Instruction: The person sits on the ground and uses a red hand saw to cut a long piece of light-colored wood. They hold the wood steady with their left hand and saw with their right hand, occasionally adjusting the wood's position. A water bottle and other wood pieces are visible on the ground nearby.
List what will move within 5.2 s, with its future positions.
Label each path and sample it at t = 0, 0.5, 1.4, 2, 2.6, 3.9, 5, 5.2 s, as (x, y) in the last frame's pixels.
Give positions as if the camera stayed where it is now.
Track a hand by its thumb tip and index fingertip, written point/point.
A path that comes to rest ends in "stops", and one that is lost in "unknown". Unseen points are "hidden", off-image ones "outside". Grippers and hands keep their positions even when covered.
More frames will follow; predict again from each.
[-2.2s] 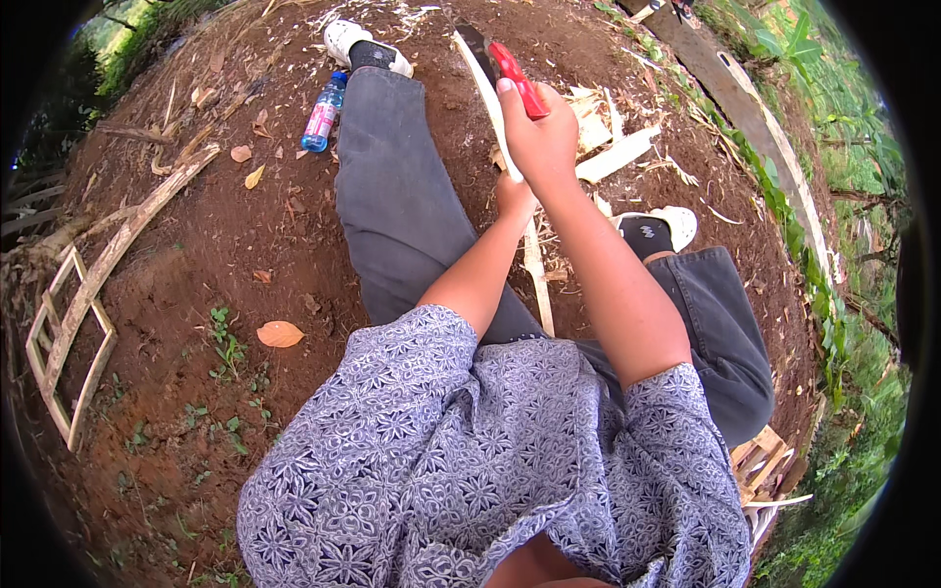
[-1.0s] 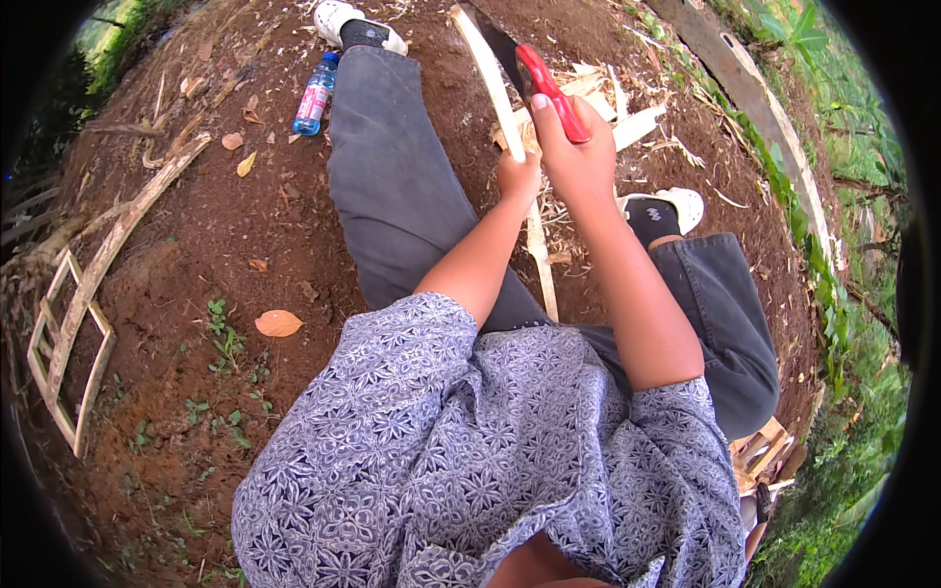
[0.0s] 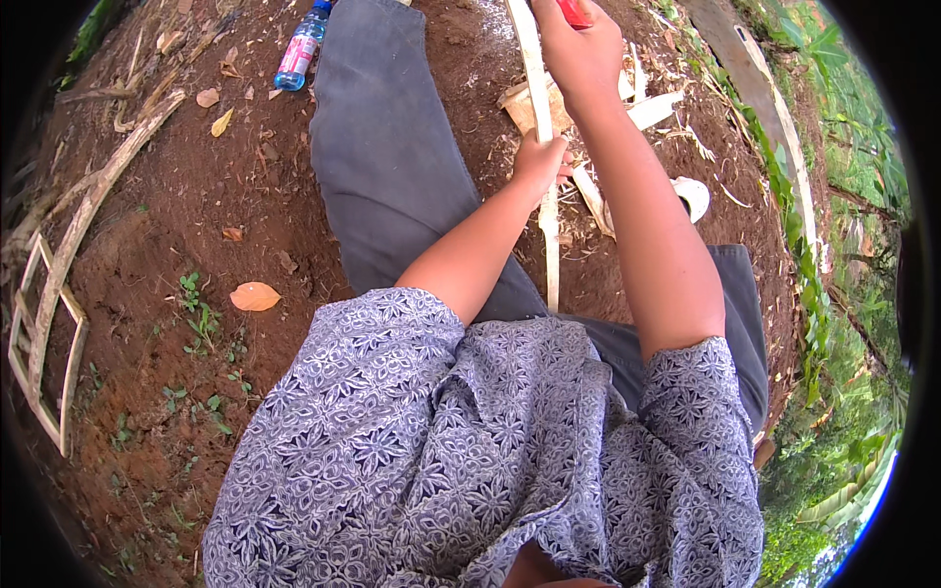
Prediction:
red-handled hand saw: (570, 9) outside (518, 23) (568, 12) hidden (561, 15) (583, 2) outside
long light-colored wood stick: (545, 147) (547, 148) (526, 189) (536, 141) (542, 149) (556, 145) (575, 154) (572, 152)
left hand: (561, 140)/(560, 140) (558, 145)/(557, 152) (554, 148)/(547, 149) (563, 133)/(558, 145) (554, 151)/(555, 161) (565, 153)/(562, 157) (582, 163)/(579, 174) (578, 164)/(578, 179)
right hand: outside/(544, 14) (541, 15)/(546, 39) (501, 70)/(522, 35) (569, 47)/(584, 15) outside (590, 53)/(599, 22) (617, 18)/outside outside

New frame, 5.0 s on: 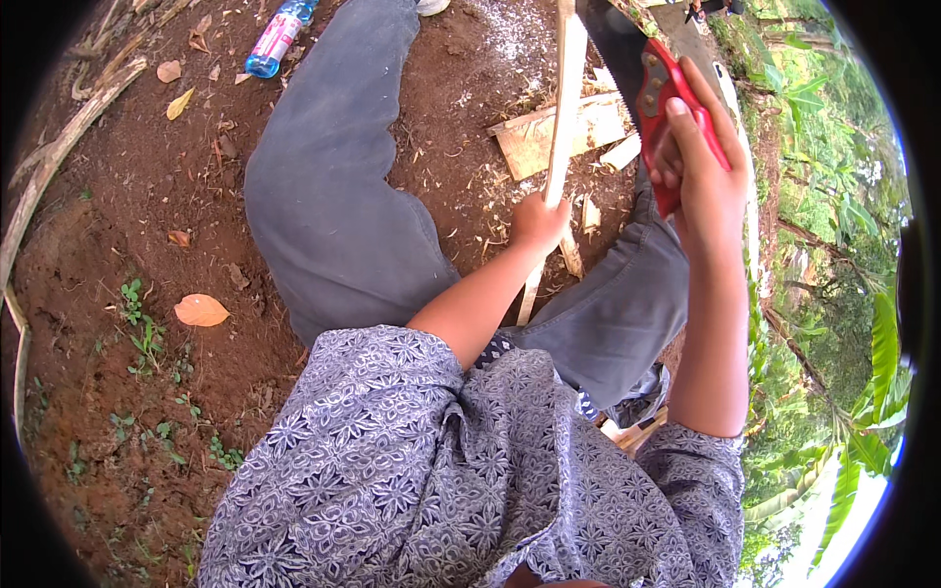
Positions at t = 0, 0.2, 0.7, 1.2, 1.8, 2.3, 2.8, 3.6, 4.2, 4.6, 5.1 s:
red-handled hand saw: (635, 65) (598, 34) (596, 43) (589, 39) (638, 90) (596, 41) (607, 57) (649, 85) (608, 57) (621, 46) (594, 8)
long light-colored wood stick: (554, 191) (550, 188) (550, 184) (554, 192) (548, 195) (541, 183) (555, 193) (549, 185) (549, 175) (555, 181) (557, 171)
left hand: (561, 202)/(554, 211) (555, 202)/(551, 216) (555, 197)/(550, 208) (562, 202)/(554, 210) (555, 201)/(542, 205) (546, 195)/(539, 203) (558, 194)/(551, 203) (555, 195)/(549, 199) (555, 192)/(546, 197) (557, 192)/(549, 197) (565, 183)/(546, 196)
right hand: (670, 98)/(676, 68) (622, 17)/outside (609, 71)/(628, 47) outside (672, 137)/(682, 103) (600, 71)/(614, 50) (631, 52)/(639, 31) (690, 120)/(693, 90) (616, 92)/(632, 65) (640, 59)/(652, 38) outside

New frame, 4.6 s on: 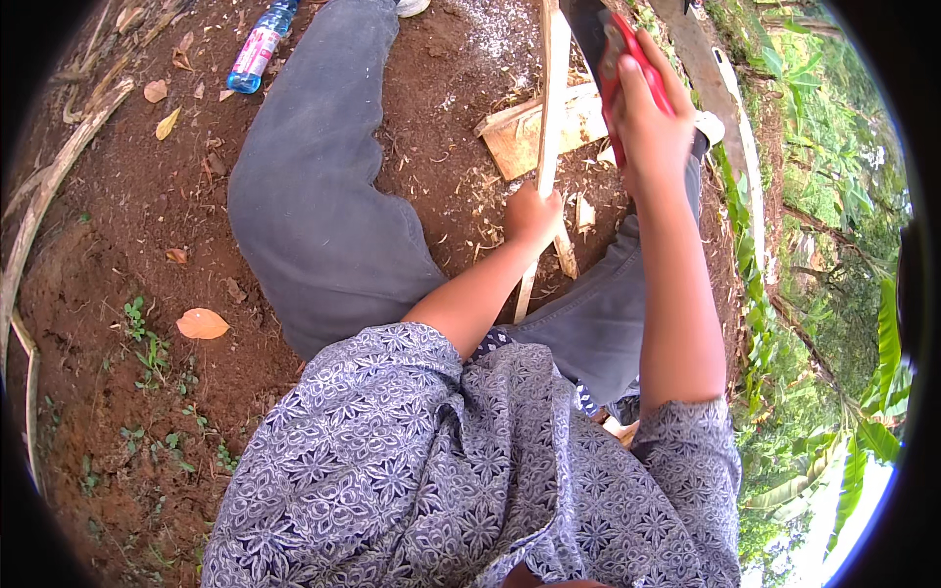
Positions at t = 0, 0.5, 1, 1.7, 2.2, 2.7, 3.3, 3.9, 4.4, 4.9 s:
red-handled hand saw: (603, 38) outside outside hidden hidden hidden (619, 35) (622, 65) (607, 49) (634, 65)
long light-colored wood stick: (545, 179) (548, 170) (555, 199) (555, 199) (555, 199) (555, 199) (555, 199) (555, 199) (522, 161) (519, 169)
left hand: (549, 191)/(542, 196) (557, 181)/(538, 194) (278, 297)/(258, 249) (359, 294)/(358, 265) (336, 308)/(331, 282) (318, 332)/(311, 314) (299, 309)/(294, 299) (562, 127)/(510, 130) (534, 170)/(523, 164) (538, 179)/(524, 177)
right hand: (623, 52)/(636, 28) outside outside outside outside unknown

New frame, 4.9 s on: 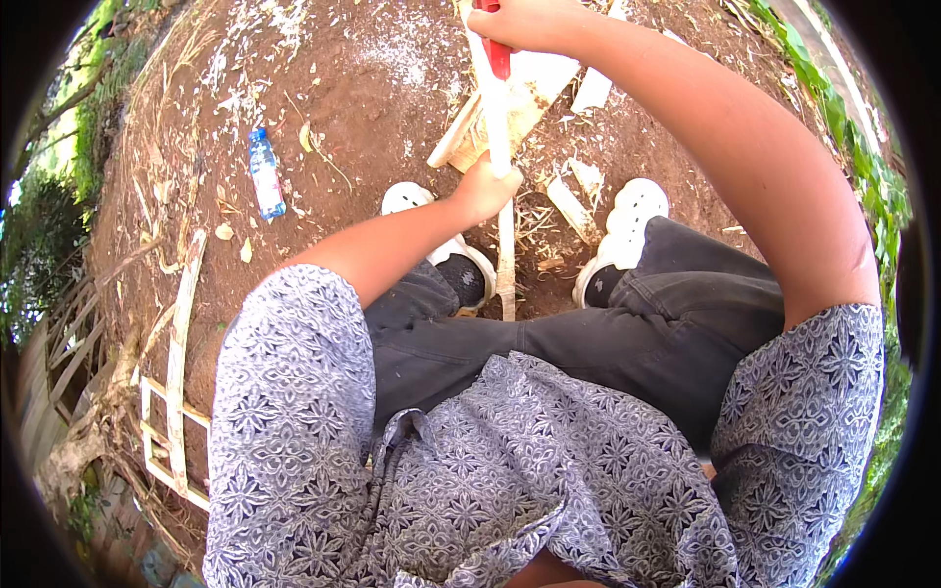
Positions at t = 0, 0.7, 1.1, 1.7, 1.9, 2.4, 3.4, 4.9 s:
red-handled hand saw: (493, 26) outside (499, 5) (500, 2) (497, 6) (529, 56) (535, 21) (559, 17)
long light-colored wood stick: (501, 168) (510, 164) (510, 164) (517, 160) (518, 161) (534, 124) (538, 140) (542, 153)
left hand: (519, 171)/(511, 172) (529, 191)/(501, 189) (534, 198)/(505, 192) (544, 125)/(533, 137) (550, 128)/(536, 143) (550, 133)/(537, 133) (548, 149)/(539, 151) (551, 158)/(545, 163)
right hand: (476, 16)/outside (470, 36)/(468, 11) (480, 39)/outside (476, 37)/outside (481, 45)/(518, 7) (531, 109)/(554, 72) (541, 63)/(562, 38) (534, 20)/(547, 4)

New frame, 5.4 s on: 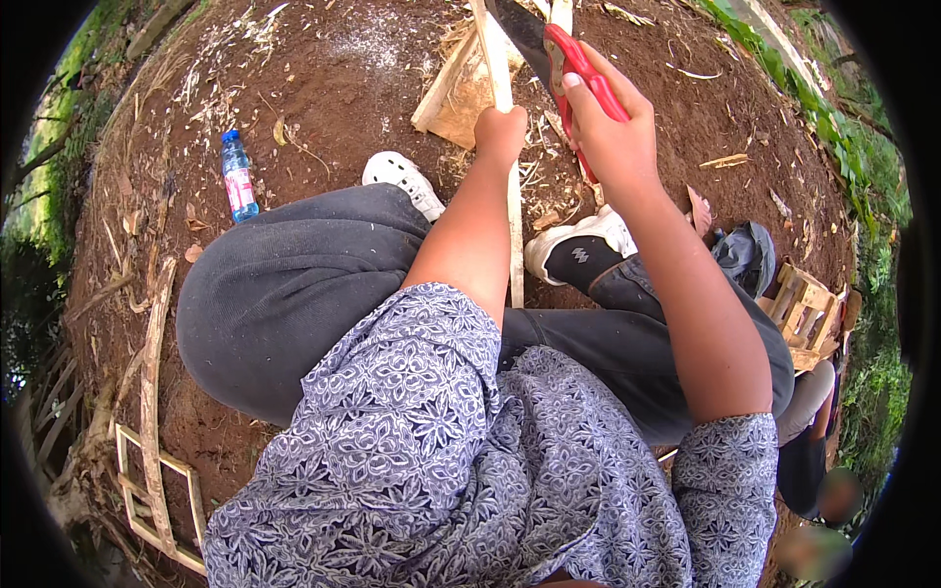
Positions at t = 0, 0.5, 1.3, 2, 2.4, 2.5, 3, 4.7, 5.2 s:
red-handled hand saw: (541, 49) outside (521, 3) (585, 10) (540, 2) (532, 1) (540, 19) hidden outside
left hand: (520, 112)/(514, 122) (522, 118)/(514, 128) (520, 119)/(511, 128) (520, 115)/(515, 124) (522, 117)/(515, 127) (525, 116)/(517, 125) (526, 118)/(519, 127) (493, 95)/(516, 117) (520, 100)/(517, 105)
right hand: (561, 83)/(571, 55) outside outside outside outside outside outside unknown

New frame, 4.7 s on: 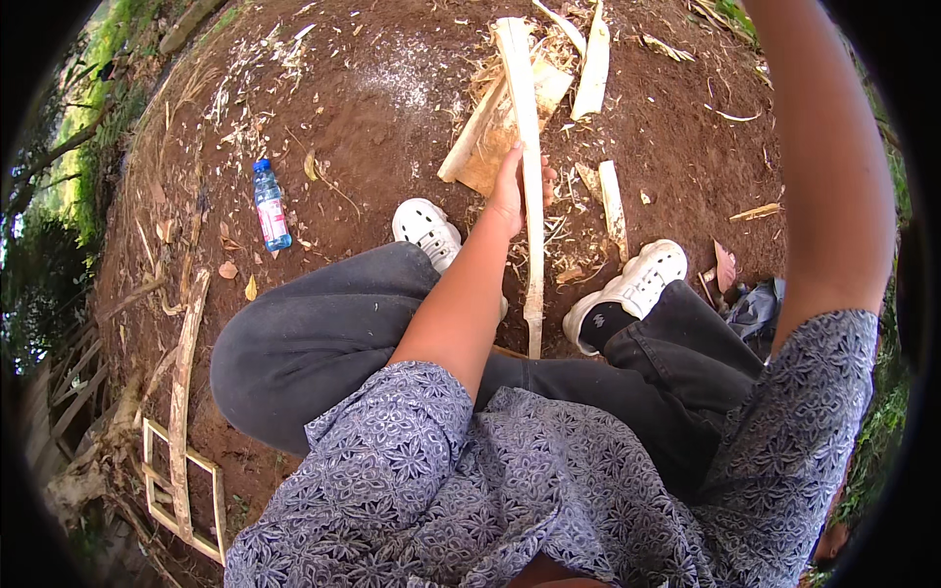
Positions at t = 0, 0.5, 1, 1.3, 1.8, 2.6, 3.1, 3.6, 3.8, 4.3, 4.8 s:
red-handled hand saw: hidden outside outside outside (634, 5) (536, 35) (526, 43) (516, 34) (505, 38) (477, 47) (528, 106)
long light-colored wood stick: (532, 173) (533, 161) (522, 147) (502, 155) (502, 154) (509, 144) (511, 142) (513, 142) (520, 135) (498, 142) (516, 138)
left hand: (524, 143)/(546, 165) (551, 148)/(549, 150) (536, 139)/(532, 142) (515, 149)/(509, 149) (511, 137)/(512, 143) (517, 129)/(509, 139) (520, 127)/(513, 139) stops

